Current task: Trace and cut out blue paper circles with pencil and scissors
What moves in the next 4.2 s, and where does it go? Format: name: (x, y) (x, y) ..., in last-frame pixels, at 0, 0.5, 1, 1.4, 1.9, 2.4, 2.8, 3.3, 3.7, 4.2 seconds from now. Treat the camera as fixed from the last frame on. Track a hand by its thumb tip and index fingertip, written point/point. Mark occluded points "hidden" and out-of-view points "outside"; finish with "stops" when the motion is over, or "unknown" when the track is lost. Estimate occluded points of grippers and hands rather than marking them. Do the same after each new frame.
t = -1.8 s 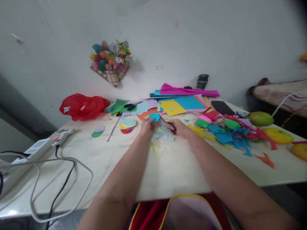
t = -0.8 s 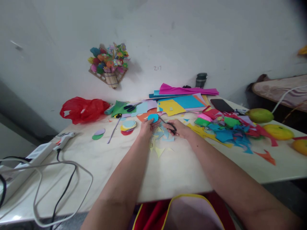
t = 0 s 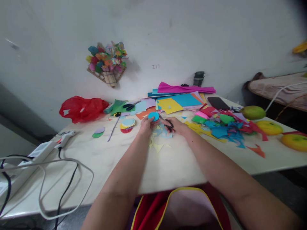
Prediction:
left hand: (155, 117)/(155, 116) (155, 118)/(155, 116) (155, 118)/(155, 116) (155, 117)/(155, 116) (155, 117)/(154, 116) (154, 117)/(154, 115) (154, 116)/(154, 115) (153, 116)/(153, 115) (154, 116)/(153, 115) (150, 113)/(152, 114)

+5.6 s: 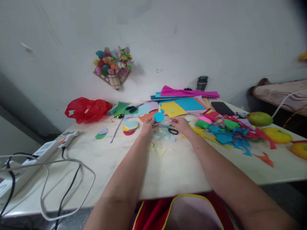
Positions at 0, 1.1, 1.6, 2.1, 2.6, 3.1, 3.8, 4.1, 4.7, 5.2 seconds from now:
bright blue paper circle: (159, 118) (167, 117) (161, 120) (119, 119) (109, 130) stops
pale blue paper circles: hidden (165, 124) (163, 125) (164, 126) (165, 126) (161, 124) (132, 124) (129, 125) (135, 131) (131, 130)
left hand: (156, 117)/(157, 119) (159, 118)/(160, 116) (157, 117)/(161, 121) (118, 119)/(118, 120) (105, 128)/(103, 130) (121, 118)/(125, 119) (117, 121)/(123, 120) (118, 122)/(125, 120) (131, 121)/(131, 122) (161, 154)/(163, 132)
right hand: (170, 123)/(169, 120) (168, 121)/(168, 120) (166, 124)/(163, 121) (166, 124)/(165, 118) (167, 124)/(165, 120) (164, 123)/(164, 123) (130, 119)/(133, 119) (127, 122)/(129, 122) (143, 137)/(142, 134) (166, 128)/(164, 124)

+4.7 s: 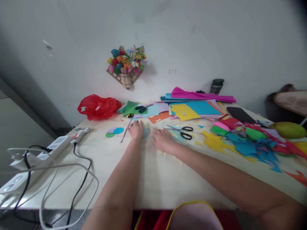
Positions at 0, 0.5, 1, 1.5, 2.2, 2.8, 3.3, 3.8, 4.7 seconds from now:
black-handled scissors: (181, 131) (176, 129) (187, 124) (196, 117) (195, 119) (195, 121) (193, 124) (191, 125) (199, 122)
pale blue and yellow paper scraps: (173, 144) (180, 146) (187, 130) (207, 138) (207, 138) (207, 138) (207, 138) (207, 138) hidden
left hand: (141, 122)/(141, 123) (173, 159)/(175, 136) (181, 138)/(171, 119) (183, 121)/(179, 120) (166, 122)/(164, 121) (164, 125)/(162, 123) (159, 123)/(159, 119) (157, 120)/(157, 120) unknown
right hand: (154, 139)/(152, 136) (178, 132)/(175, 127) (189, 125)/(185, 120) (195, 120)/(193, 118) (192, 116)/(192, 118) (191, 117)/(192, 120) (189, 119)/(191, 121) (187, 121)/(189, 122) (197, 113)/(198, 116)

